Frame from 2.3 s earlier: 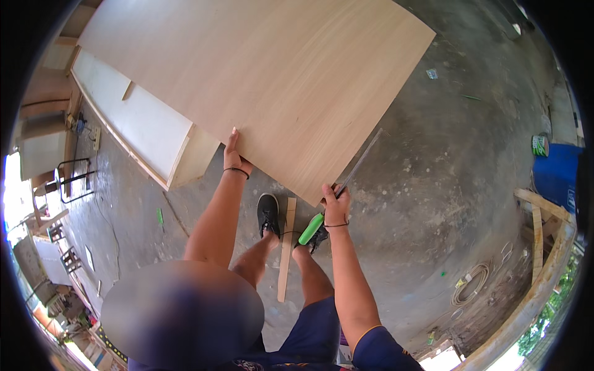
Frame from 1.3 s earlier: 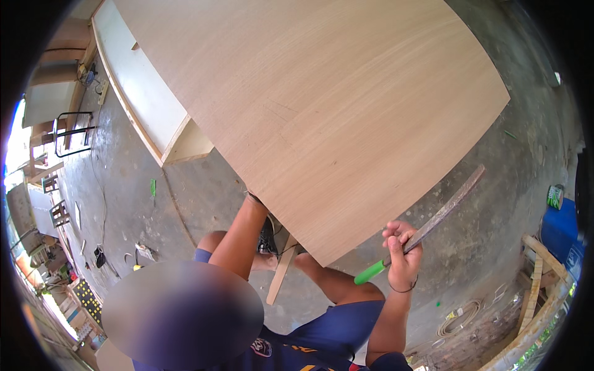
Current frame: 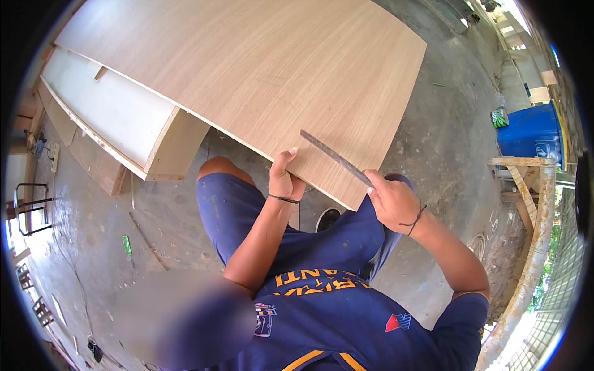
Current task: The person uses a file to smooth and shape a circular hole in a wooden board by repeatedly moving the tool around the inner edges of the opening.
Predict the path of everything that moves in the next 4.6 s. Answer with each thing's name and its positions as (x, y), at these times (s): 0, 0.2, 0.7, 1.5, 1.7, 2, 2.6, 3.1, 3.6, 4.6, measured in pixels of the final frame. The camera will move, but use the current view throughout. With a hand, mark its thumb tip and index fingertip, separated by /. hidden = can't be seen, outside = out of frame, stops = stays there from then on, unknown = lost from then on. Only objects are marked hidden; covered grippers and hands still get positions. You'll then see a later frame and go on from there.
metal file with green handle: (366, 180) (368, 174) (369, 174) (376, 172) (380, 170) (387, 162) (399, 118) (389, 113) (381, 99) (302, 53)
large wooden board: (269, 70) (266, 68) (266, 63) (266, 64) (266, 64) (268, 62) (277, 59) (286, 74) (287, 78) (270, 76)
left hand: (294, 150)/(300, 139) (294, 146)/(300, 135) (293, 146)/(299, 135) (293, 144)/(298, 136) (295, 142)/(295, 134) (305, 139)/(287, 132) (299, 140)/(282, 136) (314, 146)/(285, 148) (314, 146)/(286, 147) (311, 138)/(275, 145)
right hand: (373, 191)/(369, 173) (372, 186)/(369, 168) (374, 188)/(370, 169) (386, 187)/(378, 169) (390, 181)/(382, 167) (399, 173)/(383, 157) (395, 126)/(381, 119) (394, 118)/(384, 116) (384, 102)/(375, 102) (319, 92)/(317, 71)

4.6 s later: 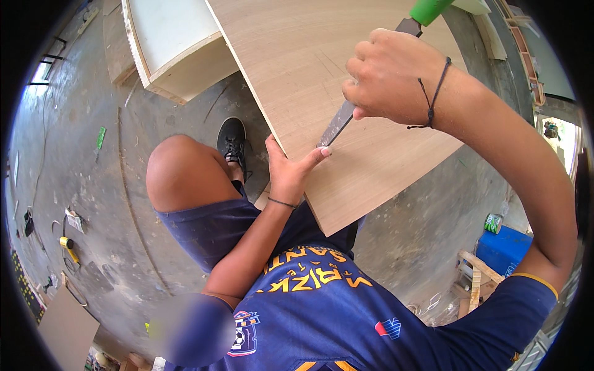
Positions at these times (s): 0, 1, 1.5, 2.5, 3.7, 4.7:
metal file with green handle: (379, 67) (433, 105) (424, 144) (404, 178) (380, 212) (416, 187)
large wooden board: (329, 65) (338, 64) (346, 68) (338, 57) (335, 60) (341, 66)
left hand: (328, 149)/(289, 131) (311, 130)/(271, 119) (323, 123)/(257, 98) (301, 120)/(263, 110) (282, 138)/(317, 134) (332, 161)/(313, 142)
right hand: (368, 115)/(380, 93) (395, 114)/(418, 112) (397, 139)/(409, 137) (396, 176)/(400, 176) (372, 206)/(378, 205) (408, 190)/(404, 180)

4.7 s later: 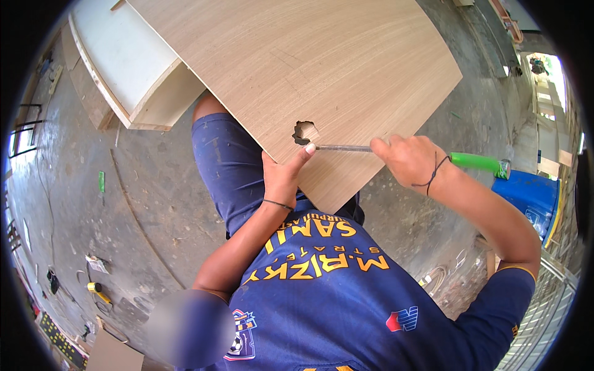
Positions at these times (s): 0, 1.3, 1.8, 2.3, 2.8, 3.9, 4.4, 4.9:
metal file with green handle: (401, 152) (406, 113) (403, 119) (396, 161) (390, 167) (397, 106) (393, 87) (382, 82)
left hand: (312, 147)/(292, 134) (312, 143)/(273, 135) (262, 134)/(288, 136) (293, 130)/(307, 130) (299, 130)/(315, 130) (295, 145)/(288, 131) stops
right hand: (394, 157)/(387, 148) (398, 123)/(383, 114) (386, 126)/(372, 114) (389, 160)/(391, 151) (381, 167)/(387, 158) (373, 127)/(357, 113) (371, 110)/(355, 101) (355, 111)/(337, 104)

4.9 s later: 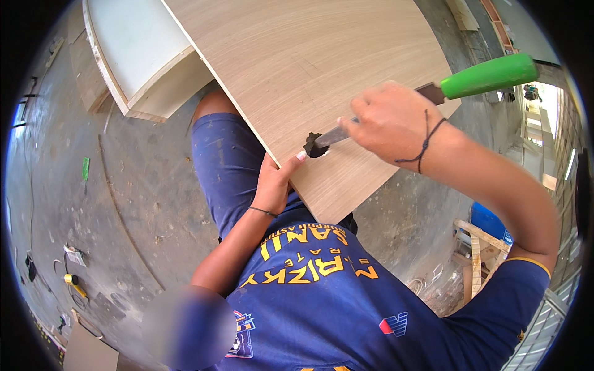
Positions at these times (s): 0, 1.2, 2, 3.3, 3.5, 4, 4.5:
metal file with green handle: (401, 107) (361, 78) (376, 83) (394, 84) (399, 95) (418, 130) (409, 146)
large wooden board: (311, 60) (305, 51) (302, 43) (307, 54) (308, 53) (314, 51) (316, 57)
left hand: (303, 155)/(292, 141) (317, 152)/(272, 130) (317, 150)/(265, 127) (308, 131)/(240, 115) (309, 131)/(240, 114) (256, 128)/(297, 123) (285, 128)/(319, 127)
right hand: (372, 131)/(354, 120) (350, 115)/(357, 112) (356, 117)/(367, 110) (369, 102)/(368, 102) (370, 112)/(372, 109) (391, 131)/(405, 127) (387, 145)/(400, 141)

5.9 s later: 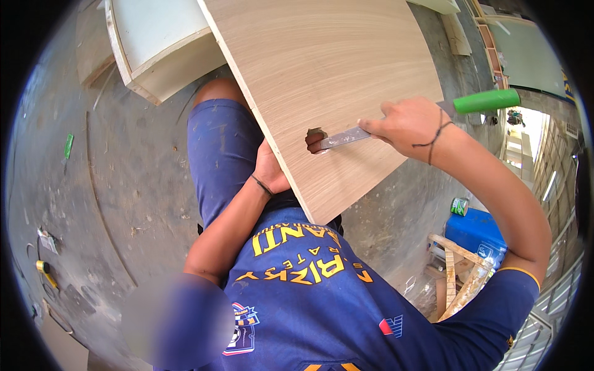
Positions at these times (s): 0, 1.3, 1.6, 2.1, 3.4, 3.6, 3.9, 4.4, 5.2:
metal file with green handle: (407, 121) (401, 111) (401, 103) (417, 133) (350, 211) (310, 236) (273, 225) (260, 230) (233, 221)
large wooden board: (323, 60) (320, 54) (320, 57) (315, 49) (315, 66) (306, 61) (291, 40) (274, 28) (285, 22)
left hand: (280, 125)/(315, 128) (271, 122)/(313, 122) (270, 122)/(312, 125) (262, 118)/(300, 117) (276, 134)/(266, 131) (277, 126)/(262, 129) (274, 128)/(262, 144) (276, 160)/(255, 150) (250, 102)/(240, 118)
right hand: (381, 133)/(369, 124) (372, 125)/(371, 124) (373, 125)/(367, 119) (379, 144)/(371, 129) (360, 203)/(340, 186) (319, 210)/(304, 192) (293, 194)/(281, 180) (273, 192)/(273, 184) (256, 193)/(246, 194)

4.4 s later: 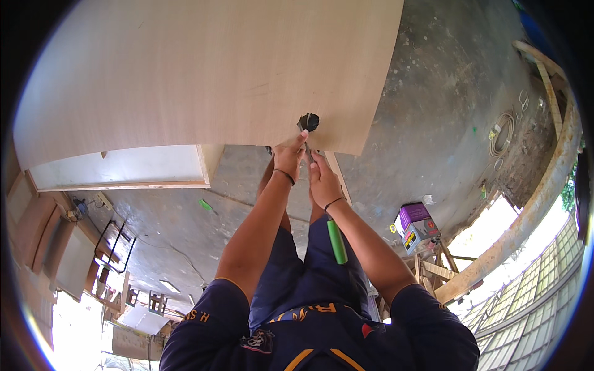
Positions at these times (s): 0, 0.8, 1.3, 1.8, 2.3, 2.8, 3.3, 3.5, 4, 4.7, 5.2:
metal file with green handle: (322, 187) (304, 200) (284, 182) (270, 188) (285, 184) (269, 174) (293, 179) (295, 194) (280, 189) (277, 186) (289, 192)
large wooden board: (204, 74) (201, 64) (200, 59) (205, 57) (212, 55) (210, 53) (210, 51) (208, 52) (206, 56) (210, 54) (214, 53)
left hand: (304, 135)/(292, 129) (258, 125)/(266, 126) (253, 125)/(265, 129) (249, 126)/(264, 135) (245, 122)/(269, 136) (247, 121)/(268, 139) (250, 125)/(260, 129) (250, 125)/(260, 130) (281, 131)/(273, 138) (288, 137)/(278, 141) (284, 136)/(275, 136)
right hand: (313, 164)/(313, 153) (305, 177)/(302, 180) (294, 150)/(289, 151) (283, 159)/(276, 158) (298, 148)/(291, 148) (286, 137)/(284, 139) (294, 140)/(292, 142) (298, 162)/(295, 157) (280, 170)/(289, 160) (276, 165)/(284, 161) (287, 171)/(294, 164)

